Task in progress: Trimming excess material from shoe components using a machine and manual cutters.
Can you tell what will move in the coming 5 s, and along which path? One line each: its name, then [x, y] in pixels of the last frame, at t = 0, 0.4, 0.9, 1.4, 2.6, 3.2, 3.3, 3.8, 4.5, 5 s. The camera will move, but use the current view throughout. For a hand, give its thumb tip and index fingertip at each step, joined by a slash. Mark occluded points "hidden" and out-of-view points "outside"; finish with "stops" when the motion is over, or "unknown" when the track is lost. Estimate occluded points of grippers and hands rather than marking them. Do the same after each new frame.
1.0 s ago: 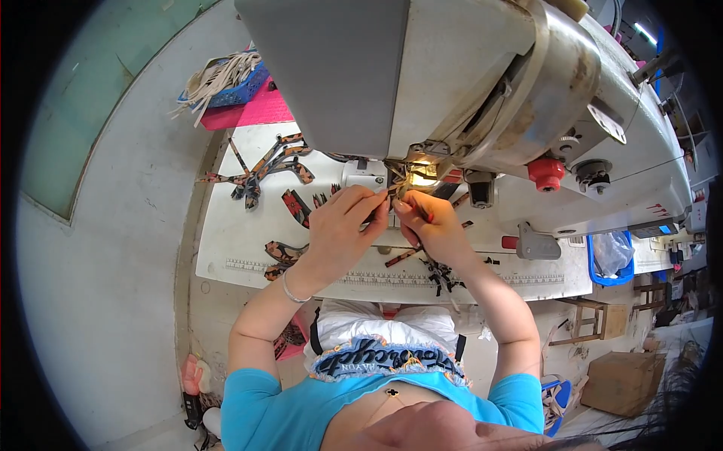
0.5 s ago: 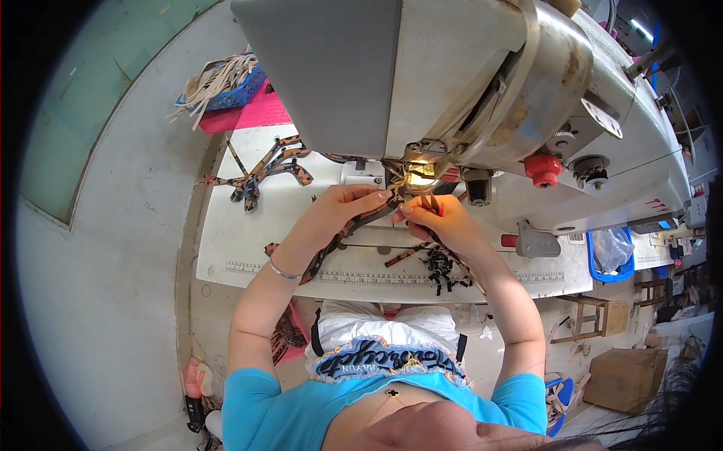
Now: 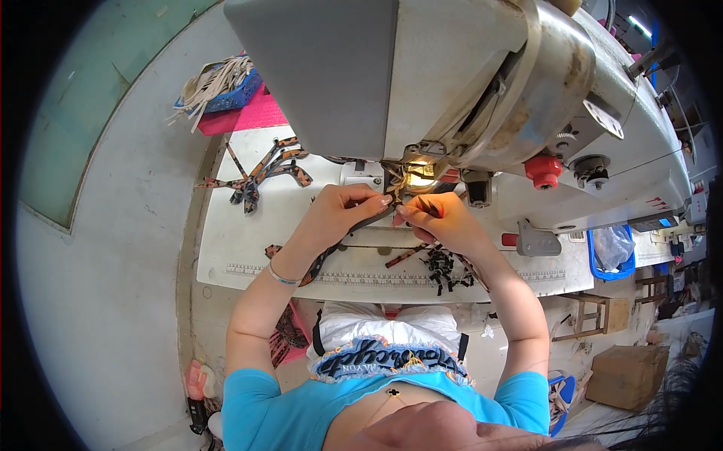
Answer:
patterned shoe upper piece: [373, 215] [386, 211] [396, 210] [399, 213] [391, 214] stops
red-handled thread snips: [427, 207] hidden hidden hidden [459, 256] [450, 254] [450, 254] [452, 264] [470, 281] [457, 275]
small black loop tab: hidden hidden hidden hidden [428, 251] [425, 251] [426, 250] [423, 252] [444, 266] [431, 265]
left hand: [381, 203]/[382, 209] [394, 195]/[391, 202] [395, 199]/[390, 207] [395, 221]/[392, 229] [416, 255]/[418, 251] [418, 258]/[419, 248] [419, 255]/[420, 246] [418, 253]/[418, 250] [445, 262]/[442, 259] [425, 264]/[424, 258]
right hand: [401, 209]/[400, 224] [448, 199]/[452, 202] [469, 175]/[470, 179] [457, 183]/[471, 181] [445, 250]/[445, 243] [429, 253]/[429, 257] [431, 251]/[430, 255] [429, 259]/[426, 252] [448, 269]/[447, 261] [434, 262]/[434, 255]

